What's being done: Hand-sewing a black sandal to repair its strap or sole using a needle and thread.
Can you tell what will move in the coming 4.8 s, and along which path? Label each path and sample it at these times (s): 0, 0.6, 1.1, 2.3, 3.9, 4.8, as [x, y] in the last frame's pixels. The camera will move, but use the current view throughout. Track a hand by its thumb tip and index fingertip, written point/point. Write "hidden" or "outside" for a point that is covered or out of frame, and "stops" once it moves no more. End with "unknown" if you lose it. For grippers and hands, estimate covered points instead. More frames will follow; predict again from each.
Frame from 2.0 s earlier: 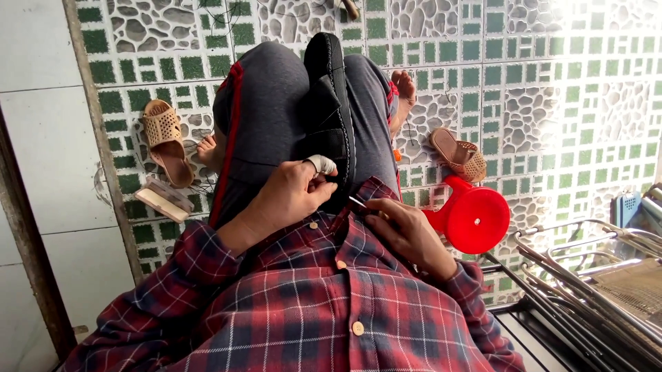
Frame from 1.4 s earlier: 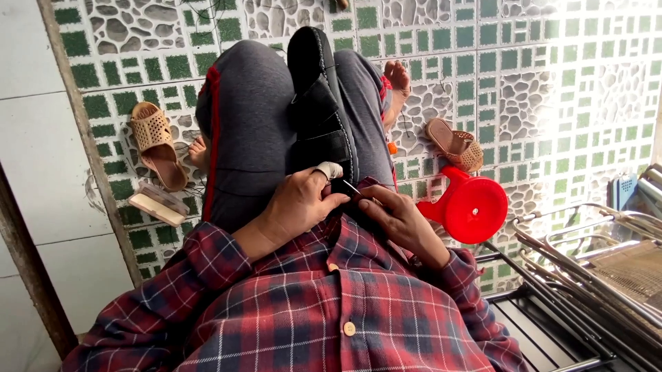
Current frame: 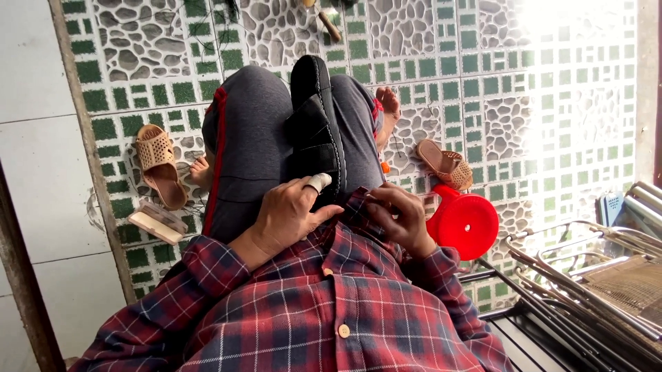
black sandal: [316, 129] [316, 128] [315, 131] [316, 155] [319, 146] [321, 134]
wooden-handled sewing awl: [376, 203] [397, 201] hidden hidden hidden [380, 214]
left hand: [338, 211]/[325, 183] [349, 199]/[343, 181] [343, 193]/[329, 185] [320, 194]/[330, 196] [341, 196]/[334, 192] [329, 199]/[325, 193]
right hand: [367, 205]/[366, 195] [385, 200]/[387, 192] [356, 203]/[355, 190] [354, 204]/[350, 189] [464, 236]/[479, 209] [355, 212]/[356, 207]

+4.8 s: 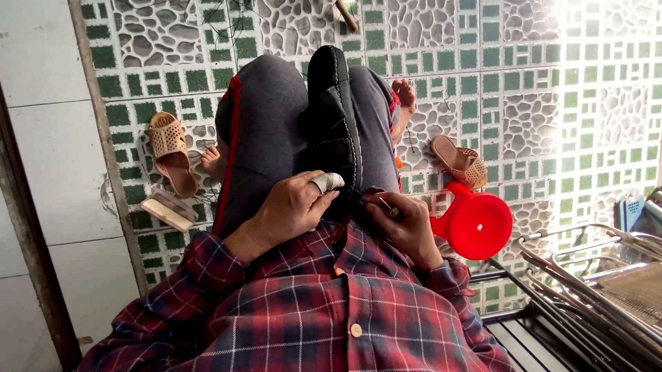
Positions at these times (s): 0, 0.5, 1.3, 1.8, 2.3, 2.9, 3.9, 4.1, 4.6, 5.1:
black sandal: [334, 126] [331, 128] [324, 130] [323, 122] [325, 120] [325, 118] [326, 115] [328, 115] [324, 131] [336, 138]
wooden-handled sewing awl: [391, 210] [397, 212] [366, 173] [349, 187] [344, 189] hidden hidden hidden hidden [353, 186]
left hand: [340, 193]/[336, 187] [344, 199]/[345, 195] [336, 210]/[307, 177] [330, 184]/[307, 167] [330, 183]/[307, 179] [333, 174]/[311, 162] [338, 171]/[318, 170] [340, 178]/[320, 166] [296, 169]/[290, 165] [296, 188]/[282, 196]
right hand: [366, 207]/[367, 202] [365, 214]/[364, 204] [337, 181]/[338, 165] [345, 192]/[333, 163] [343, 197]/[328, 170] [338, 188]/[321, 162] [335, 181]/[326, 160] [333, 183]/[325, 163] [343, 185]/[344, 169] [356, 196]/[358, 182]

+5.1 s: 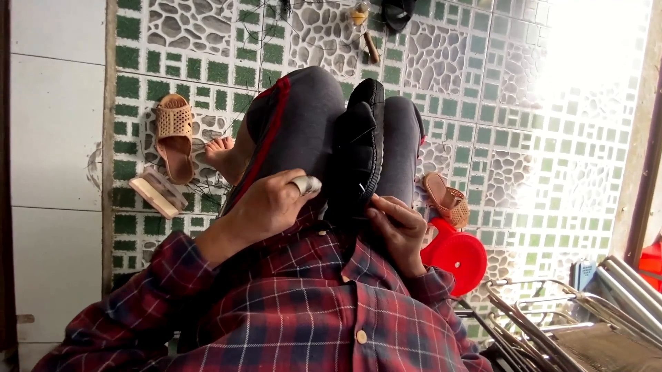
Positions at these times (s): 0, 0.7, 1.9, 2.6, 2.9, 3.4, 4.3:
black sandal: [360, 153] [357, 142] stops
wooden-handled sewing awl: [367, 200] [361, 199] hidden [408, 221] [415, 229] hidden hidden
black sewing thread: hidden hidden hidden hidden [388, 208] [380, 211] [385, 192]
left hand: [316, 192]/[300, 198] [347, 186]/[342, 190] [372, 232]/[378, 194] [354, 202]/[369, 174] [354, 202]/[364, 177] [357, 204]/[366, 180] [362, 206]/[369, 184]
right hand: [368, 211]/[372, 198] [358, 211]/[361, 198] [392, 229]/[375, 202] [406, 234]/[398, 203] [410, 234]/[400, 220] [397, 235]/[386, 234] [404, 199]/[398, 178]

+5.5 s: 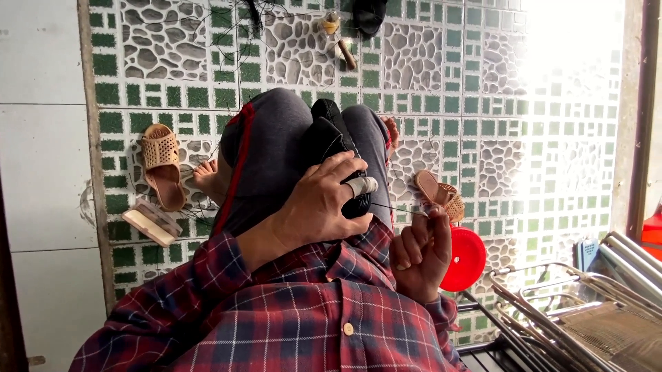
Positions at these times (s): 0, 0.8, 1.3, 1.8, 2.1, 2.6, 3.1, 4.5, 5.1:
black sandal: [333, 147] [333, 164] [336, 172] [336, 168] [320, 165] [320, 164] [348, 187] [336, 200] [332, 141]
wooden-handled sewing awl: hidden hidden [399, 224] [406, 220] [409, 221] [409, 220] [424, 185] [401, 190] [387, 194]
left hand: [367, 215]/[370, 190] [360, 252]/[367, 201] [359, 257]/[371, 206] [373, 254]/[383, 205] [374, 244]/[386, 201] [380, 246]/[404, 199] [311, 168]/[290, 165] [318, 200]/[316, 181] [306, 153]/[299, 129]
right hand: [445, 220]/[437, 212] [479, 219]/[472, 213] [379, 226]/[377, 211] [382, 218]/[382, 211] [392, 223]/[390, 212] [387, 222]/[397, 210] [408, 181]/[413, 178] [391, 183]/[391, 178] [360, 192]/[359, 184]

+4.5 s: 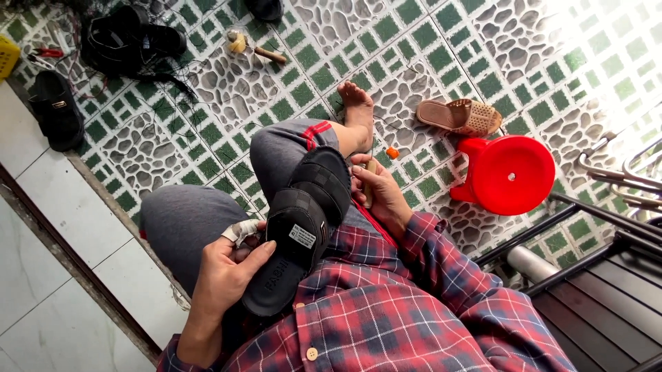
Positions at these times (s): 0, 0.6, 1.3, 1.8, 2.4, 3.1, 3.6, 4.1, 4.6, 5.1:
black sandal: [300, 227] [242, 194] [247, 151] [238, 156] [274, 115] [278, 245] [279, 229] [275, 217] [256, 233] [282, 216]
wooden-handled sewing awl: [370, 167] [328, 204] [314, 195] [311, 199] [354, 162] [324, 184] [304, 198] [283, 190] [312, 191] [306, 212]
left hand: [272, 247]/[266, 226] [223, 224]/[208, 206] [240, 219]/[234, 205] [238, 204]/[215, 174] [135, 325]/[131, 308] outside [301, 259]/[288, 257] [296, 250]/[285, 249] [253, 225]/[240, 204] [297, 180]/[284, 149]
right hand: [353, 170]/[354, 161] [298, 220]/[296, 212] [292, 218]/[286, 179] [288, 224]/[281, 179] [329, 183]/[324, 132] [259, 219]/[265, 215] [275, 228]/[268, 183] [258, 225]/[243, 174] [310, 196]/[297, 171] [319, 228]/[298, 209]

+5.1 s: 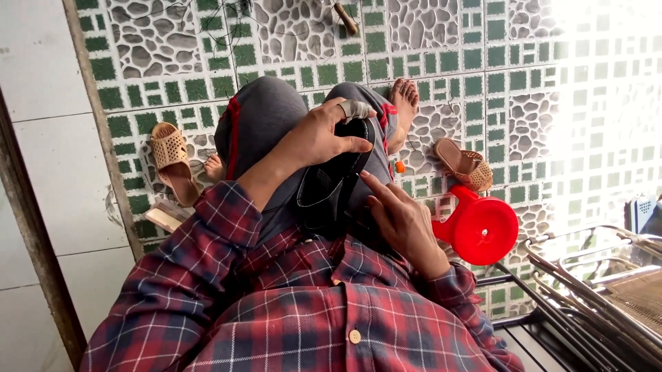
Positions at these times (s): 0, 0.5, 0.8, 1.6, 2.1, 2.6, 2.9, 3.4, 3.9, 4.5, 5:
black sandal: [336, 174] [335, 171] [337, 175] [344, 173] [343, 161] [341, 162] [344, 165] [343, 168] [337, 162] stops
wooden-handled sewing awl: [366, 181] [364, 175] [366, 173] [360, 167] [351, 171] [353, 170] [351, 170] [390, 214] [383, 207] [360, 207] hidden
black sewing thread: hidden hidden hidden hidden hidden hidden hidden [356, 182] [346, 188] [333, 196] [337, 184]
left hand: [374, 148]/[374, 113] [374, 146]/[373, 111] [380, 150]/[376, 116] [382, 148]/[374, 112] [337, 185]/[326, 188] [341, 163]/[335, 165] [340, 178]/[335, 167] [336, 165]/[325, 167] [342, 186]/[333, 186] [340, 179]/[327, 186] [330, 168]/[327, 175]
right hand: [369, 202]/[361, 174] [370, 195]/[359, 168] [381, 195]/[361, 171] [368, 184]/[359, 167] [365, 186]/[352, 169] [370, 189]/[353, 169] [370, 190]/[350, 166] [392, 229]/[390, 197] [356, 199]/[357, 192] [347, 208]/[349, 198] [380, 196]/[372, 186]

